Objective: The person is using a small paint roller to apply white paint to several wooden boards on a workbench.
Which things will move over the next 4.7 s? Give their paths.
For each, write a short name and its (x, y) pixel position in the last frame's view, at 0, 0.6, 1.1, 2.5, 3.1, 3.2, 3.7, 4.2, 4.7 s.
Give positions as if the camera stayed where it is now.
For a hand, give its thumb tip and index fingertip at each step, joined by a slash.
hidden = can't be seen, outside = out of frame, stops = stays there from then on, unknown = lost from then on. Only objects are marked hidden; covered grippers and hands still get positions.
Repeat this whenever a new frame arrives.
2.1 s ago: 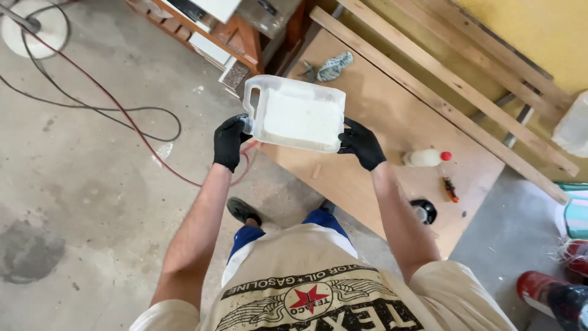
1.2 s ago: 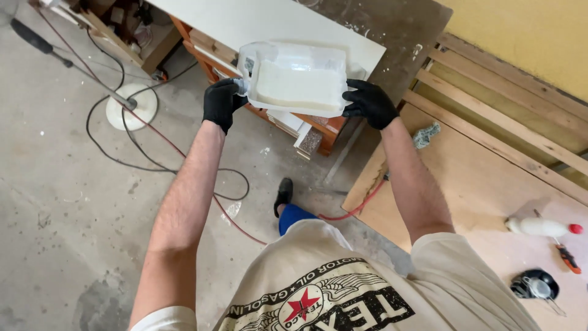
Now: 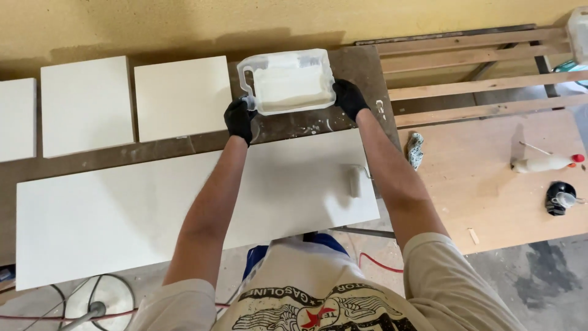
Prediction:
small white paint roller: (356, 181) (356, 181) (359, 165) (275, 68) stops
left hand: (260, 104)/(253, 102) (225, 132)/(226, 127) (205, 184)/(205, 180) (245, 107)/(248, 99) (248, 112)/(258, 105) (247, 111)/(256, 104) (250, 116)/(259, 108) (249, 117)/(260, 108) (247, 110)/(250, 101)
right hand: (330, 101)/(331, 86) (379, 185)/(374, 173) (380, 174)/(377, 169) (290, 87)/(293, 80) stops

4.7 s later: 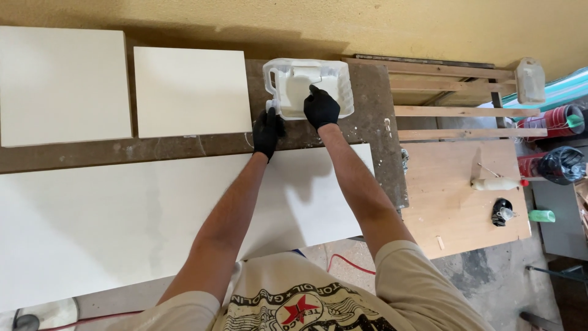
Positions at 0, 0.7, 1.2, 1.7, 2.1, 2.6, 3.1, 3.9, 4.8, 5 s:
small white paint roller: (306, 74) (306, 77) (308, 73) (305, 77) (307, 74) (305, 76) (307, 72) (306, 77) (203, 215) (147, 228)
left hand: (272, 115)/(272, 104) (281, 118)/(274, 105) (273, 117)/(270, 107) (261, 117)/(269, 109) (263, 114)/(269, 107) (267, 109)/(270, 107) (263, 115)/(269, 109) (259, 117)/(267, 110) (116, 235)/(122, 229) (14, 289)/(23, 282)
right hand: (310, 95)/(312, 85) (309, 96)/(312, 87) (312, 95)/(313, 85) (310, 95)/(312, 87) (311, 95)/(314, 86) (310, 97)/(312, 88) (312, 94)/(313, 85) (309, 99)/(312, 89) (239, 219)/(231, 211) (182, 228)/(177, 219)

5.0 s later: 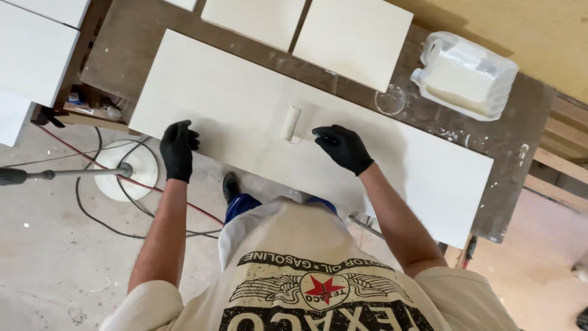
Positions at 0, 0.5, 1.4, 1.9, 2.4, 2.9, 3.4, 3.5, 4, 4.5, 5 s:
small white paint roller: (291, 125) (250, 111) (222, 83) (277, 108) (226, 71) (223, 64) (304, 106) (275, 92) (304, 127) (319, 145) (295, 150)
left hand: (184, 123)/(188, 123) (143, 57)/(140, 57) (143, 53)/(143, 54) (139, 52)/(141, 54) (137, 53)/(140, 56) (135, 53)/(137, 55) (138, 57)/(139, 58) (138, 57)/(139, 60) (132, 56)/(140, 62) stops
right hand: (315, 139)/(315, 130) (269, 121)/(273, 119) (234, 97)/(239, 97) (294, 122)/(301, 119) (243, 78)/(248, 77) (241, 73)/(246, 71) (325, 120)/(325, 116) (294, 106)/(294, 101) (328, 143)/(322, 135) (343, 162)/(336, 153) (317, 165)/(310, 158)

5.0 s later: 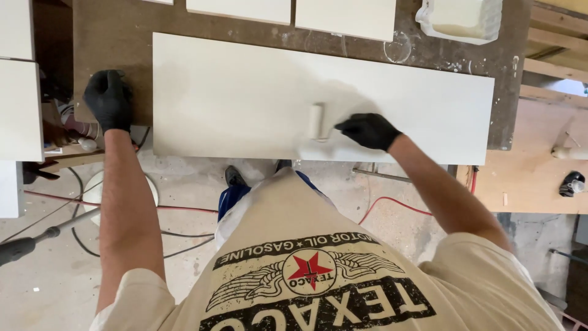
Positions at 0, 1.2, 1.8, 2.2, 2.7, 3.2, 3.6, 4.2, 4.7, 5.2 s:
small white paint roller: (317, 123) (329, 142) (297, 145) (164, 136) (173, 138) (192, 132) (173, 148) (181, 143) (176, 56) (171, 35)
left hand: (112, 75)/(122, 79) (107, 101)/(115, 103) (104, 149)/(111, 152) (122, 148)/(132, 150) (104, 139)/(115, 140) (89, 117)/(99, 121) (109, 64)/(120, 67) (102, 64)/(118, 64) (106, 65)/(120, 65) (113, 64)/(120, 62)
right hand: (344, 131)/(334, 127) (354, 151)/(345, 145) (316, 154)/(314, 149) (196, 141)/(198, 138) (204, 146)/(204, 141) (217, 165)/(216, 150) (182, 179)/(183, 165) (178, 176)/(185, 155) (180, 90)/(183, 79) (167, 68)/(174, 60)

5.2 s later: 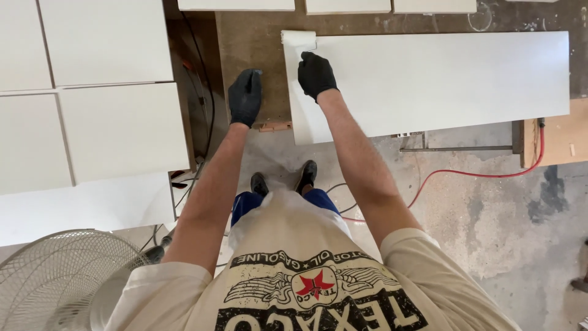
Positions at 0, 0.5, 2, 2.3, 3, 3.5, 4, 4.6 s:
small white paint roller: (300, 40) (299, 39) (308, 102) (371, 101) (338, 111) (363, 124) (357, 127) (296, 102)
right hand: (298, 69)/(297, 62) (306, 67)/(301, 59) (341, 103)/(338, 103) (395, 104)/(392, 105) (369, 116)/(356, 113) (392, 128)/(379, 124) (384, 132)/(372, 129) (329, 102)/(319, 103)

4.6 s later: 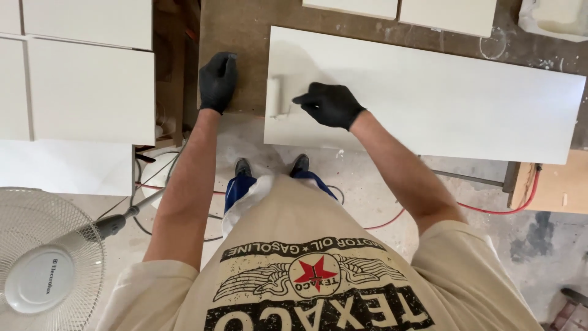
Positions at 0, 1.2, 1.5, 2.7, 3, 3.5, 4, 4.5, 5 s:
small white paint roller: (274, 98) (300, 81) (352, 85) (318, 53) (334, 52) (378, 56) (290, 35) (285, 35) (401, 53)
left hand: (231, 59)/(236, 58) (228, 58)/(231, 57) (227, 57)/(231, 55) (241, 49)/(243, 49) stops
right hand: (309, 106)/(297, 103) (324, 93)/(317, 89) (373, 93)/(372, 90) (341, 56)/(339, 54) (356, 58)/(355, 56) (397, 61)/(396, 59) (318, 36)/(310, 37) (317, 36)/(307, 37) (422, 58)/(422, 55)

